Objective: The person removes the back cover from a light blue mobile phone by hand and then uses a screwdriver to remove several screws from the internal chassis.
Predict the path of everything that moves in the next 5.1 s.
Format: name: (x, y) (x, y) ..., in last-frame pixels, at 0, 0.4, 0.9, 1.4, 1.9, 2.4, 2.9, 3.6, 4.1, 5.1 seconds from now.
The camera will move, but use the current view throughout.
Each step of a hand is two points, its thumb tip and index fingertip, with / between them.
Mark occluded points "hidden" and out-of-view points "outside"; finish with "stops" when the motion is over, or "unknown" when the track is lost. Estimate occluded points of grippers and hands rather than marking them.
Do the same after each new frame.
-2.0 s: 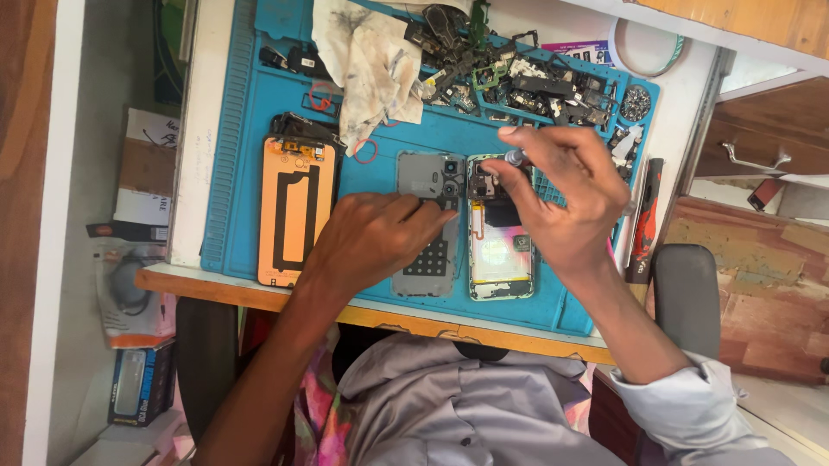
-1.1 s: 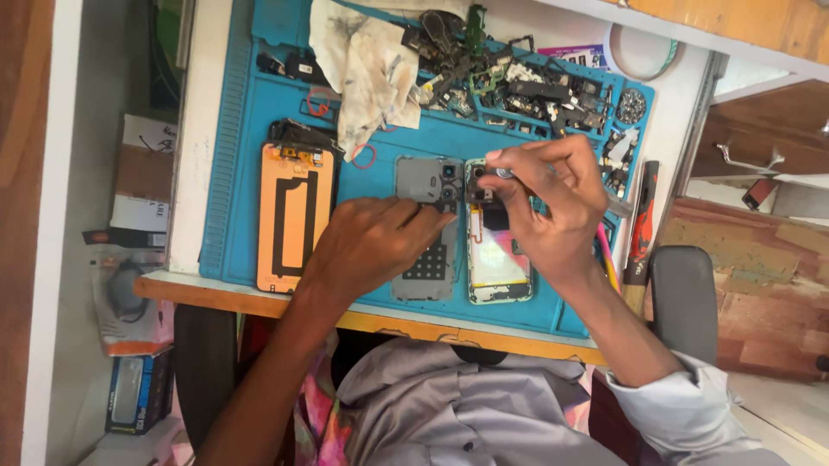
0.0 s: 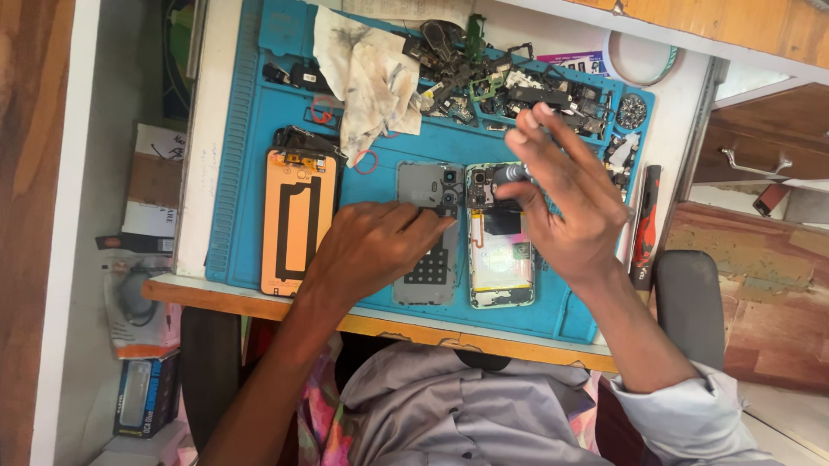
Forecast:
silver-blue precision screwdriver: (510, 172) (507, 176) (524, 179) (509, 182) (529, 148) (521, 153) (513, 160) (512, 159) (507, 159) (534, 144)
left hand: (443, 227)/(424, 230) (444, 227)/(422, 232) (455, 237)/(446, 200) (451, 224)/(432, 201) (446, 231)/(424, 229) (445, 234)/(423, 232) (444, 233)/(426, 228) (445, 228)/(418, 231) (445, 226)/(420, 228) (437, 218)/(436, 208)
right hand: (539, 164)/(515, 134) (540, 164)/(508, 138) (524, 192)/(562, 132) (512, 189)/(548, 124) (528, 152)/(562, 102) (520, 157)/(547, 109) (509, 162)/(529, 121) (529, 166)/(531, 118) (523, 168)/(529, 121) (520, 154)/(568, 100)

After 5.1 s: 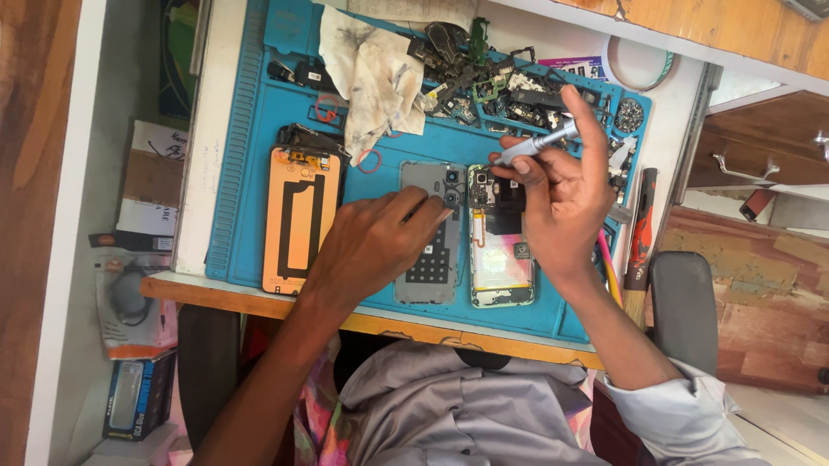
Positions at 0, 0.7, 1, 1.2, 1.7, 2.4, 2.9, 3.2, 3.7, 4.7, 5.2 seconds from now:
silver-blue precision screwdriver: (534, 145) (532, 146) (530, 147) (531, 147) (511, 162) (502, 161) (508, 164) (532, 151) (535, 152) (520, 163) (518, 156)
left hand: (436, 218)/(435, 208) (433, 219)/(438, 206) (435, 219)/(436, 208) (434, 218)/(437, 207) (433, 218)/(436, 207) (430, 219)/(440, 206) (432, 220)/(440, 207) (432, 219)/(439, 206) (442, 217)/(441, 206) (440, 229)/(424, 226) (444, 225)/(426, 223)
right hand: (520, 155)/(568, 102) (521, 155)/(564, 104) (520, 156)/(561, 105) (522, 157)/(566, 105) (533, 164)/(521, 123) (520, 162)/(500, 126) (540, 155)/(517, 122) (520, 160)/(565, 107) (523, 165)/(574, 96) (519, 166)/(521, 145) (513, 161)/(523, 132)

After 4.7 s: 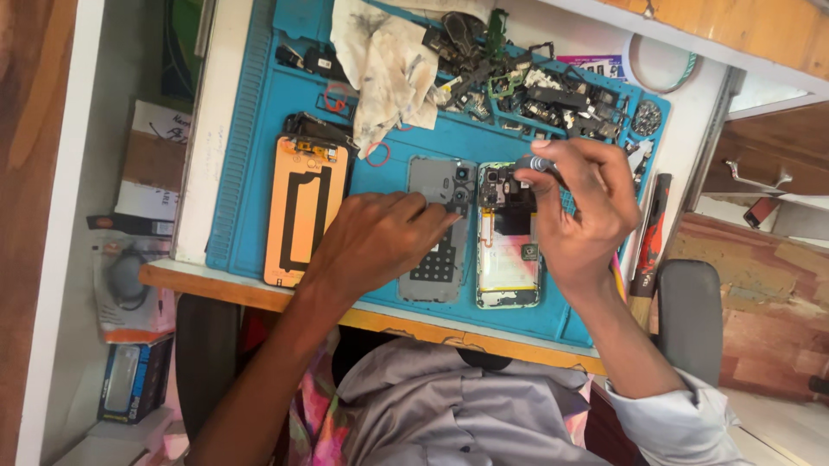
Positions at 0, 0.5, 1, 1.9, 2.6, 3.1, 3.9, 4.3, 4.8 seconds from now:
silver-blue precision screwdriver: (534, 163) (532, 156) (523, 167) (538, 160) (533, 163) (556, 155) (555, 160) (557, 157) (523, 191)
left hand: (448, 225)/(432, 221) (452, 221)/(434, 219) (448, 220)/(432, 216) (442, 220)/(432, 214) (446, 223)/(428, 223) (450, 224)/(428, 225) (435, 221)/(439, 211) (438, 222)/(439, 212) (456, 227)/(447, 212)
right hand: (532, 166)/(536, 145) (526, 160)/(539, 132) (551, 171)/(530, 134) (564, 164)/(561, 116) (573, 158)/(550, 118) (547, 163)/(593, 104) (549, 165)/(590, 114) (550, 165)/(593, 111) (522, 205)/(567, 134)

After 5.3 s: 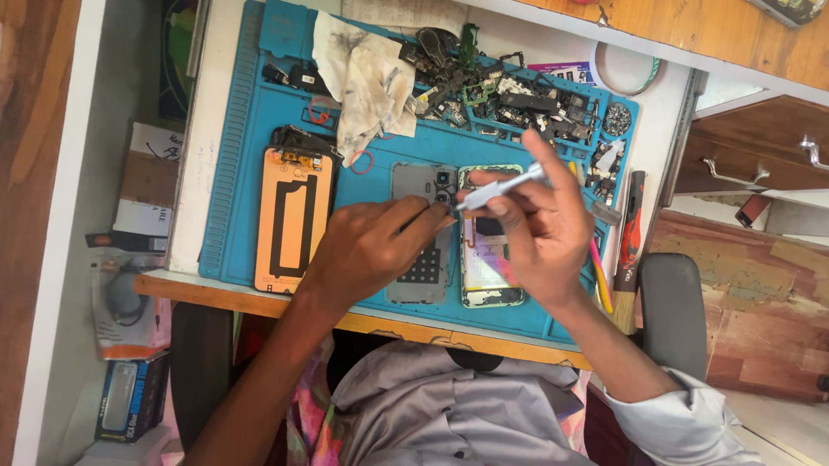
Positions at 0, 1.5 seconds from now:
silver-blue precision screwdriver: (499, 188) (531, 160)
left hand: (439, 227)/(436, 212) (435, 222)/(414, 226)
right hand: (498, 200)/(535, 134) (539, 159)/(534, 133)

